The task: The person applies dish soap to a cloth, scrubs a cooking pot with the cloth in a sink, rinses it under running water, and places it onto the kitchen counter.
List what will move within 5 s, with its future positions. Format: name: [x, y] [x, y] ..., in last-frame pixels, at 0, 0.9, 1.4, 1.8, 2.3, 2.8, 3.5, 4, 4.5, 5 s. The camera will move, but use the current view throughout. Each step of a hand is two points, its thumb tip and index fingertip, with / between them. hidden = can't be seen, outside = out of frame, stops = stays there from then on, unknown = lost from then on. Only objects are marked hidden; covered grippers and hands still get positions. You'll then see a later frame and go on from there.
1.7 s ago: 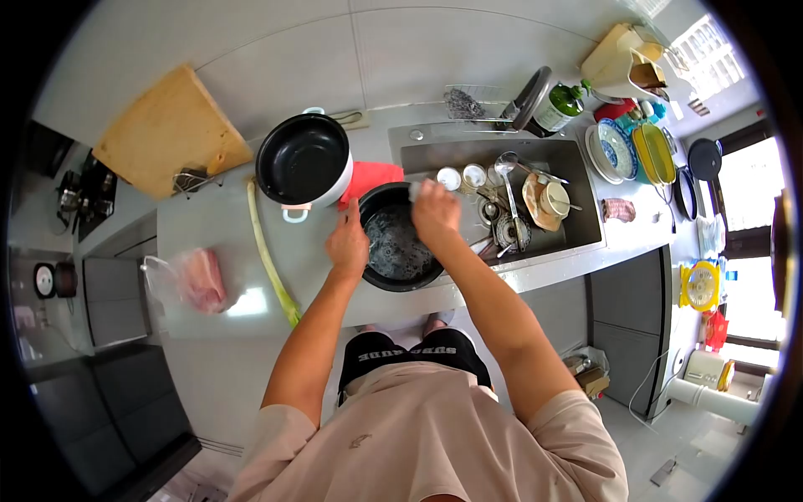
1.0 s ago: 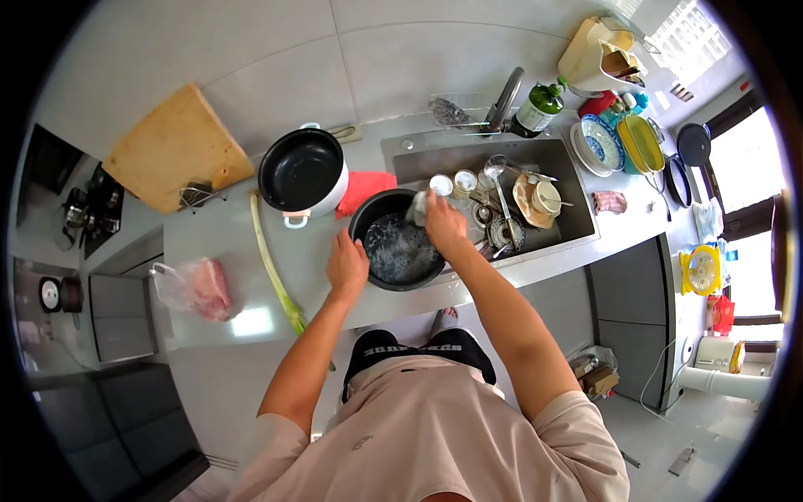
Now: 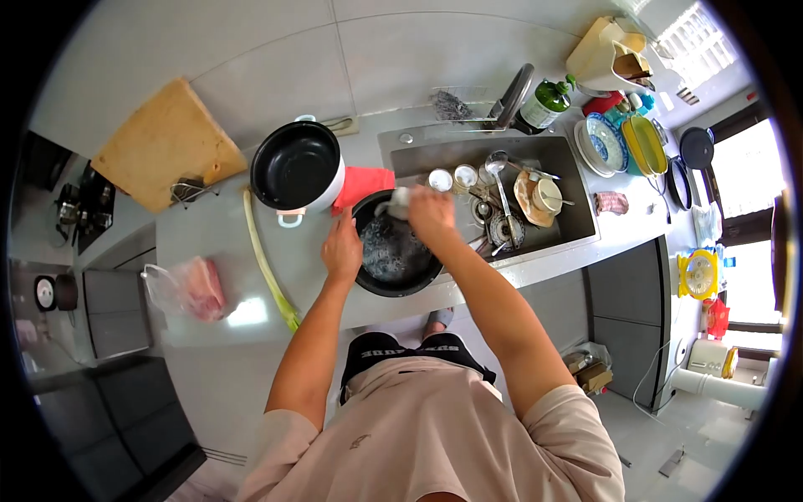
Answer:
copper-colored pot with black interior: [397, 243] [394, 235] [393, 237] [394, 235] [401, 235] [401, 233] [401, 234] [400, 230] stops
small white dishcloth: [399, 203] [435, 234] [402, 199] [431, 227] [369, 224] [373, 211] [371, 219] [375, 208] [362, 219] [368, 246]
right hand: [416, 206]/[418, 194] [435, 243]/[454, 226] [419, 202]/[415, 177] [436, 229]/[438, 213] [362, 230]/[365, 226] [364, 222]/[370, 212] [366, 229]/[370, 221] [384, 204]/[391, 198] [362, 223]/[361, 215] [378, 251]/[367, 245]

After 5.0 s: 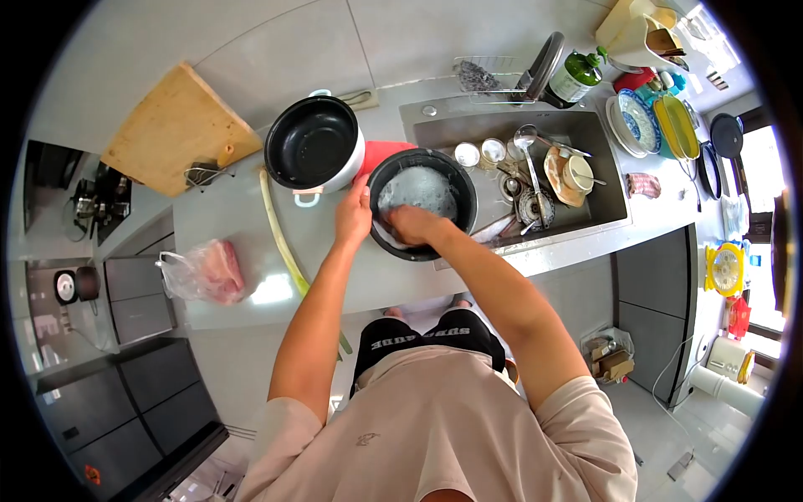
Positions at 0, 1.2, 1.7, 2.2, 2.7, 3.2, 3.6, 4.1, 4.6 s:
small white dishcloth: [390, 225] [380, 189] [396, 180] [391, 177] [404, 175] [396, 228] [382, 206] [413, 175] [376, 208]
left hand: [367, 188]/[366, 178] [375, 217]/[370, 202] [368, 209]/[363, 182] [369, 210]/[366, 188] [370, 211]/[364, 190] [373, 197]/[366, 177] [374, 213]/[364, 190] [375, 211]/[364, 190] [373, 234]/[367, 224]
right hand: [401, 230]/[389, 224] [385, 191]/[387, 180] [395, 182]/[399, 179] [393, 174]/[395, 171] [397, 166]/[400, 162] [410, 243]/[407, 240] [388, 221]/[385, 211] [414, 187]/[417, 186] [382, 213]/[382, 193]

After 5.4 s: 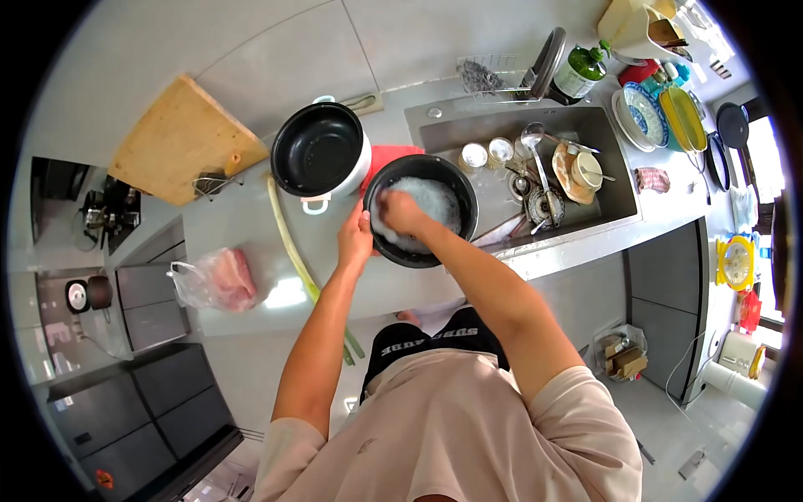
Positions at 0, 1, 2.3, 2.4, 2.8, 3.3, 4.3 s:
small white dishcloth: [381, 207] [398, 242] [403, 172] [396, 178] [388, 177] [413, 232] [435, 154]
left hand: [365, 213]/[366, 199] [373, 210]/[371, 194] [374, 210]/[370, 195] [375, 210]/[372, 195] [369, 211]/[368, 194] [379, 225]/[374, 216] [374, 204]/[370, 192]
right hand: [382, 223]/[376, 218] [403, 241]/[393, 237] [402, 171]/[408, 165] [392, 190]/[394, 180] [391, 173]/[390, 165] [426, 242]/[418, 242] [442, 174]/[435, 153]

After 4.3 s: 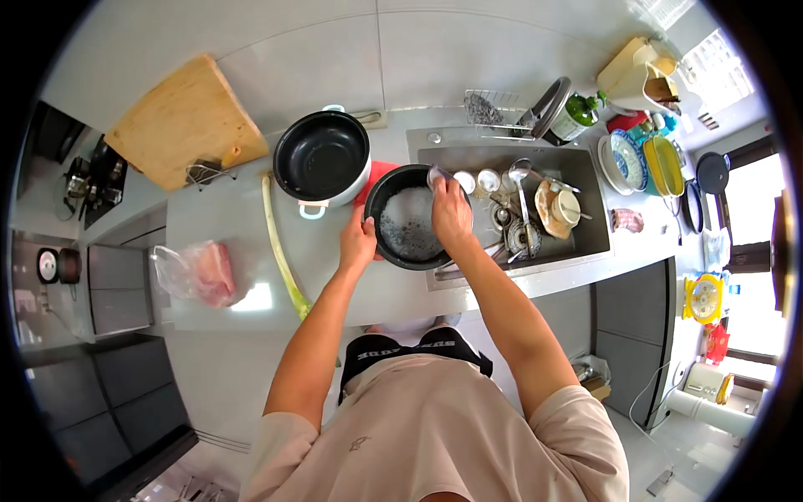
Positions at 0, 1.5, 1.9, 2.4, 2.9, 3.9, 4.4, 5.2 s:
copper-colored pot with black interior: [415, 217] [472, 215] [508, 195] [525, 198] [492, 206] [501, 214] stops
small white dishcloth: [437, 177] [487, 196] [516, 201] [537, 208] [505, 216] [505, 226] [505, 226] hidden
left hand: [373, 217]/[369, 205] [443, 221]/[435, 220] [484, 229]/[478, 230] [493, 236]/[493, 237] [470, 221]/[464, 225] [483, 193]/[478, 188] [493, 173]/[491, 173] [473, 221]/[471, 219]
right hand: [440, 197]/[437, 176] [487, 201]/[488, 178] [517, 204]/[535, 180] [536, 212]/[550, 190] [508, 214]/[512, 197] [534, 161]/[533, 153] [535, 157]/[534, 151] [478, 214]/[476, 210]

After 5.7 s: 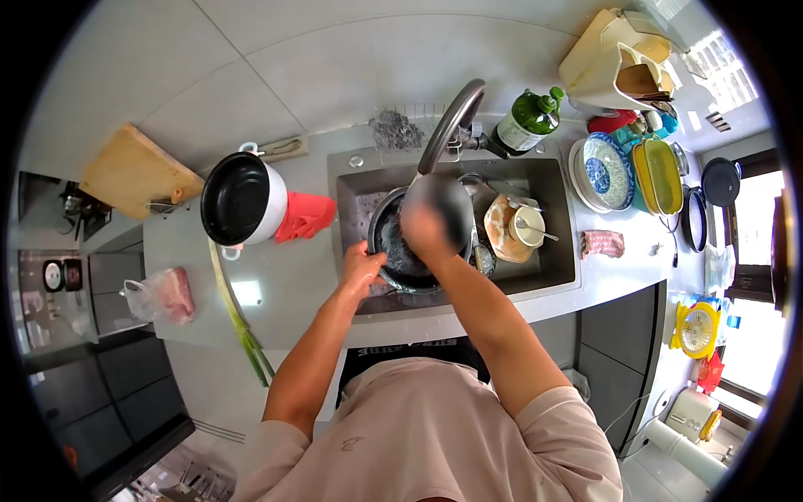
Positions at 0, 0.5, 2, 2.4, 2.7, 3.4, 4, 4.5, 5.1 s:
copper-colored pot with black interior: [418, 238] [403, 217] [421, 239] [421, 242] [426, 247] [426, 247] [417, 250] stops
small white dishcloth: hidden [385, 256] [432, 264] [426, 257] [426, 257] [426, 257] [397, 241] [391, 271] [394, 267]
left hand: [385, 258]/[385, 252] [373, 230]/[371, 229] [391, 255]/[384, 248] [387, 247]/[379, 232] [418, 199]/[419, 198] [423, 201]/[421, 193] [390, 267]/[389, 265] [384, 271]/[384, 266] [382, 277]/[379, 271]
right hand: [406, 220]/[411, 211] [395, 267]/[384, 248] [429, 276]/[426, 273] [437, 259]/[430, 242] [443, 226]/[440, 209] [477, 197]/[489, 173] [391, 259]/[386, 251] [401, 276]/[396, 270] [393, 263]/[388, 251]

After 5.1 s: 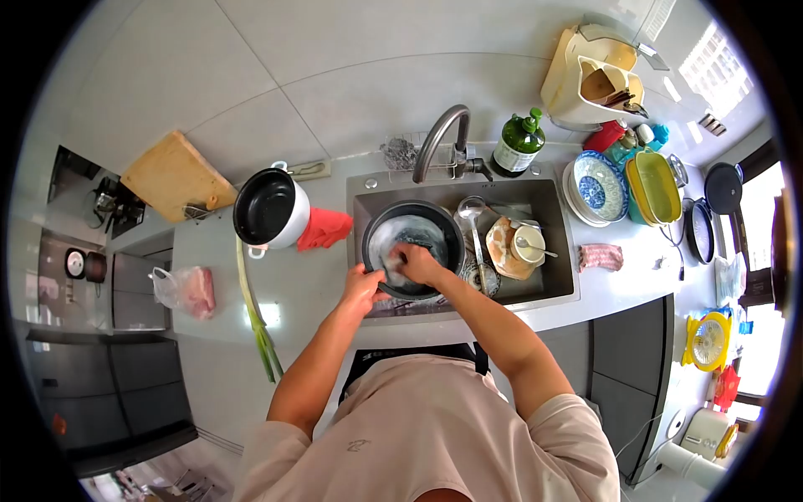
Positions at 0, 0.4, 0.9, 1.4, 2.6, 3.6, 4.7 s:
copper-colored pot with black interior: [413, 250] [433, 244] [423, 248] [414, 252] [423, 278] [402, 269] [415, 262]
small white dishcloth: [394, 262] [423, 209] [387, 243] [419, 225] [423, 256] [391, 230] [434, 219]
left hand: [385, 274]/[382, 269] [404, 271]/[401, 266] [393, 269]/[391, 261] [385, 270]/[385, 266] [408, 266]/[403, 266] [378, 231]/[378, 252] [388, 225]/[382, 246]
right hand: [396, 266]/[393, 255] [419, 206]/[430, 203] [384, 244]/[382, 231] [430, 237]/[431, 231] [427, 273]/[424, 255] [400, 243]/[403, 218] [439, 201]/[444, 205]

